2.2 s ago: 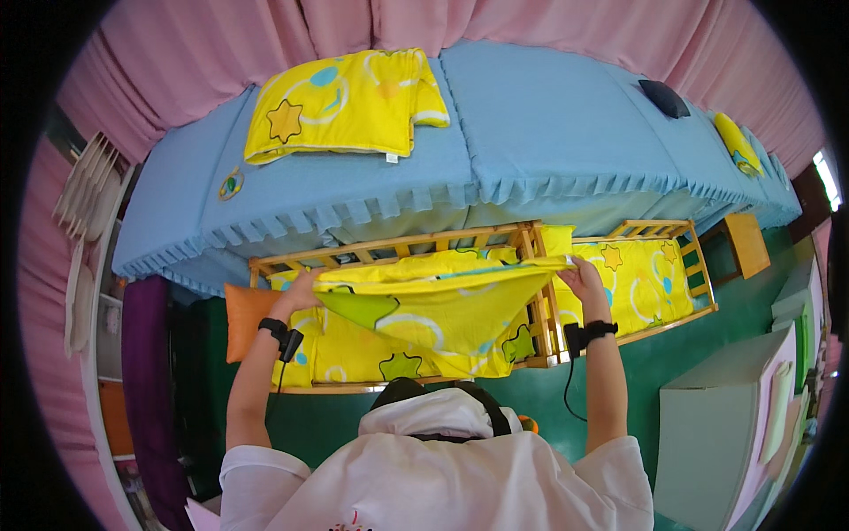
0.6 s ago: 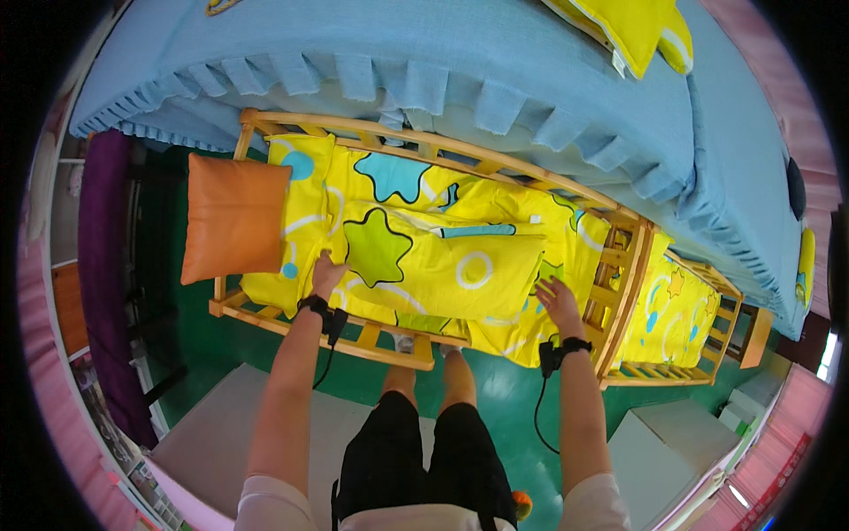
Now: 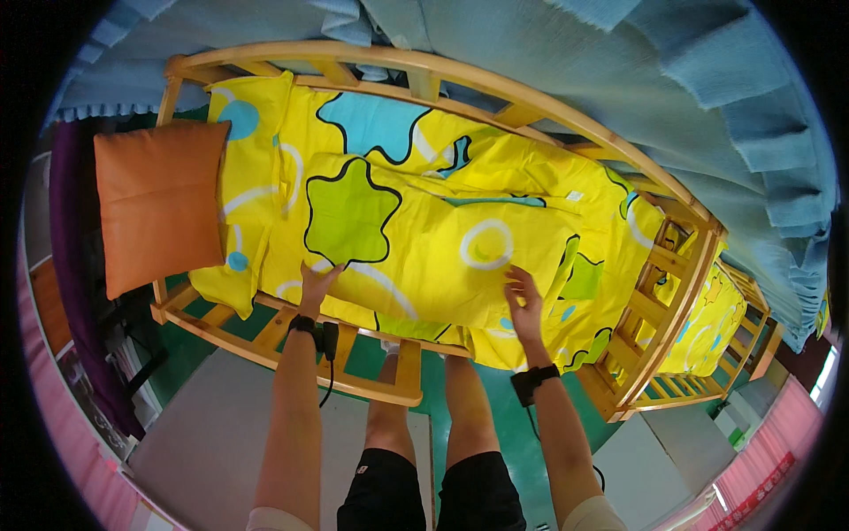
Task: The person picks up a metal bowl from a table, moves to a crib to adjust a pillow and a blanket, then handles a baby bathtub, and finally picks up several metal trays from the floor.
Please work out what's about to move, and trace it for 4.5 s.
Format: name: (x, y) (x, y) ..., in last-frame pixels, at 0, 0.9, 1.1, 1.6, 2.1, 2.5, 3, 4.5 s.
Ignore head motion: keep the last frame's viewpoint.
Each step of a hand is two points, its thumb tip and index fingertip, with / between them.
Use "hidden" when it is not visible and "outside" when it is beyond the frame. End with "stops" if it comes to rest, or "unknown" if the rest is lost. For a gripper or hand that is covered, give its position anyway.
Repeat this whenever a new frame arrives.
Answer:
yellow patterned sheet with green stars: (431, 250) (497, 259) (507, 263) (493, 269) (367, 195) (322, 144) stops
yellow patterned sheet with multicolored stars: (590, 259) (590, 259) (590, 259) (590, 259) (590, 259) (590, 259) (513, 253) (630, 304)
left hand: (341, 265)/(309, 263) (530, 337)/(526, 304) (502, 303)/(488, 282) (452, 288)/(452, 281) (275, 211)/(259, 199) (368, 281)/(359, 279) (416, 279)/(413, 277) unknown
right hand: (506, 290)/(517, 267) (550, 283)/(558, 263) (556, 280)/(580, 270) (524, 298)/(522, 290) (414, 243)/(426, 220) (469, 284)/(485, 274) (564, 348)/(584, 361) unknown

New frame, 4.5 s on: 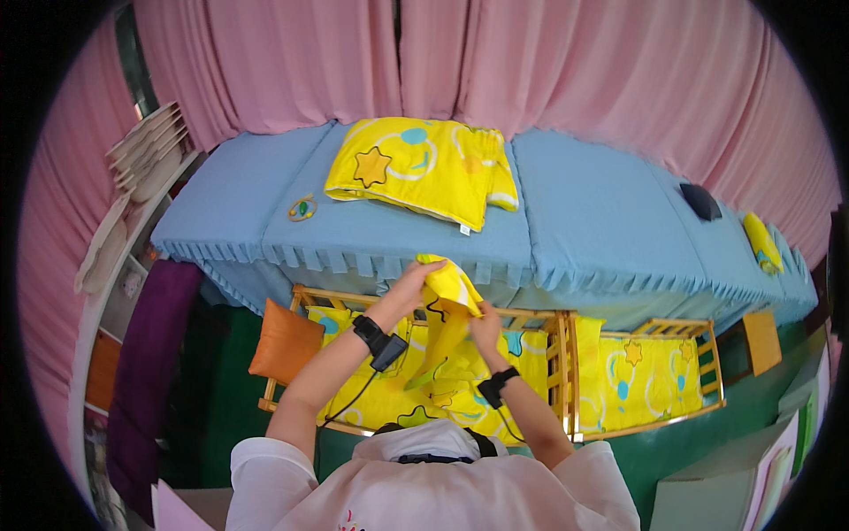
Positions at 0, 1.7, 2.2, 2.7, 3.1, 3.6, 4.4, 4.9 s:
yellow patterned sheet with multicolored stars: (448, 325) (633, 302) (528, 376) (478, 396) (438, 377) (461, 355) (450, 366) (442, 345)
left hand: (438, 259)/(444, 261) (418, 374)/(413, 365) (328, 321)/(328, 314) (292, 263)/(297, 255) (395, 282)/(405, 270) (436, 345)/(448, 335) (423, 343)/(427, 341) (421, 329)/(420, 316)

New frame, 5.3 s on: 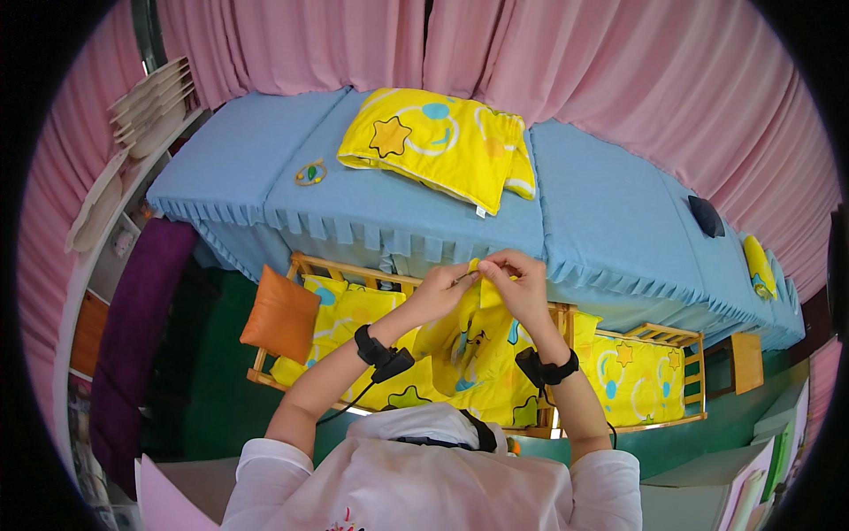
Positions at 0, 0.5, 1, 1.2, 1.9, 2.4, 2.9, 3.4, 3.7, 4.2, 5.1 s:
yellow patterned sheet with multicolored stars: (471, 325) (477, 336) (470, 315) (488, 303) (516, 308) (483, 302) (469, 330) (467, 360) (466, 327) (470, 301) (497, 294)
left hand: (478, 279)/(480, 274) (504, 263)/(495, 255) (453, 331)/(456, 323) (437, 328)/(438, 319) (389, 334)/(388, 312) (349, 265)/(344, 256) (341, 311)/(341, 302) (340, 332)/(349, 320) (328, 255)/(329, 249) (365, 202)/(352, 213) (354, 321)/(362, 313)
right hand: (485, 262)/(488, 260) (526, 222)/(531, 243) (529, 222)/(536, 249) (602, 224)/(592, 259) (699, 221)/(681, 242) (679, 280)/(661, 284) (622, 314)/(610, 330) (641, 349)/(625, 364) (658, 303)/(641, 327) (593, 269)/(595, 293) (664, 165)/(641, 187)

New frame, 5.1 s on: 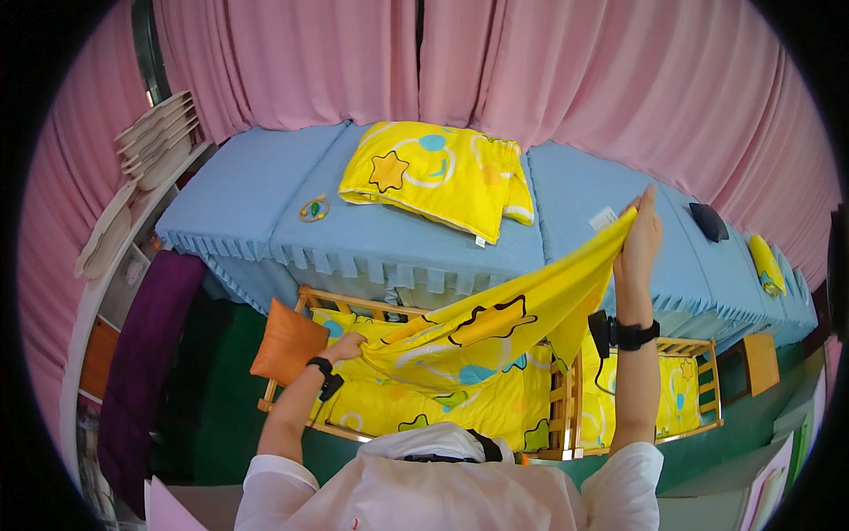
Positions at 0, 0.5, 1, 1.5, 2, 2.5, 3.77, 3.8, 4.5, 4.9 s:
yellow patterned sheet with multicolored stars: (497, 325) (568, 301) (562, 326) (491, 370) (431, 414) (403, 400) (375, 379) (374, 377) (367, 378) (364, 398)
left hand: (363, 355)/(371, 347) (539, 344)/(520, 292) (505, 360)/(515, 348) (440, 431)/(443, 429) (437, 461)/(434, 461) (438, 467)/(436, 463) (333, 381)/(327, 382) (332, 376)/(325, 377) (323, 426)/(322, 425) (320, 436)/(316, 435)
right hand: (652, 182)/(630, 208) (623, 113)/(621, 162) (683, 178)/(667, 209) (526, 258)/(523, 282) (457, 363)/(451, 382) (400, 359)/(398, 375) (437, 352)/(440, 372) (435, 348)/(438, 367) (414, 408)/(417, 422) (406, 421)/(411, 436)

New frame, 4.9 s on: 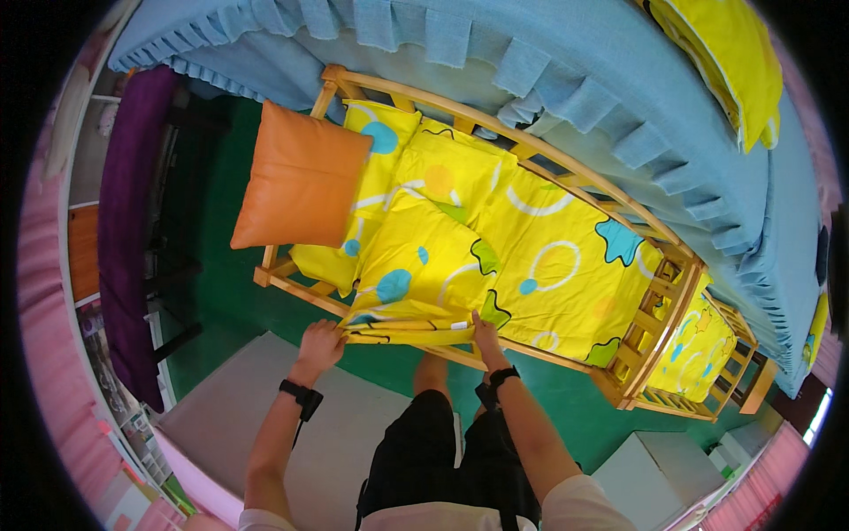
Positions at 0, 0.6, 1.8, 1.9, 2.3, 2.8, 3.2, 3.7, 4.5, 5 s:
yellow patterned sheet with multicolored stars: (418, 276) (434, 251) (413, 270) stops
left hand: (343, 341)/(337, 339) (402, 228)/(396, 207) (400, 281)/(396, 285) (440, 288)/(438, 290) (599, 320)/(590, 318) (641, 313)/(631, 312) (665, 327)/(660, 326) (669, 423)/(666, 421) outside outside
right hand: (472, 312)/(471, 331) (492, 278)/(502, 278) (541, 404)/(537, 407) (542, 426)/(537, 428) (552, 482)/(548, 480) (509, 472)/(501, 469) (533, 498)/(529, 495) (514, 485)/(509, 482) outside outside

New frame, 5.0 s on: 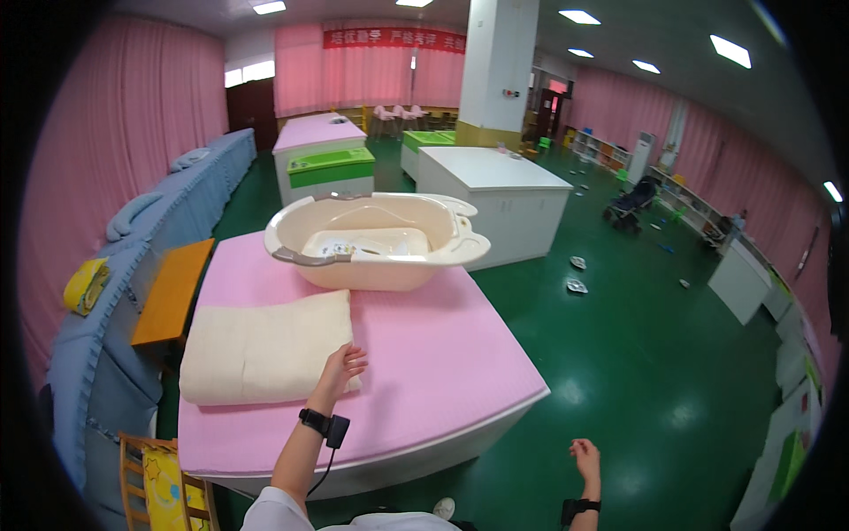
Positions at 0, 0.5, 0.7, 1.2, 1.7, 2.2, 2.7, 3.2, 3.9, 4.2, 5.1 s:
cream baby bathtub with gray grips: (371, 240) (381, 238) (372, 239) (433, 277) (465, 324) (457, 335) (476, 452) outside hidden hidden hidden
left hand: (349, 345)/(360, 351) (374, 250)/(373, 268) (364, 264)/(358, 274) (416, 320)/(395, 315) (435, 378)/(421, 372) (462, 377)/(436, 394) (541, 520)/outside outside unknown
right hand: (577, 443)/(575, 443) (584, 374)/(581, 375) (600, 393)/(597, 393) (565, 325)/(563, 328) (507, 258)/(497, 269) (500, 260)/(489, 256) (448, 311)/(423, 304) outside unknown

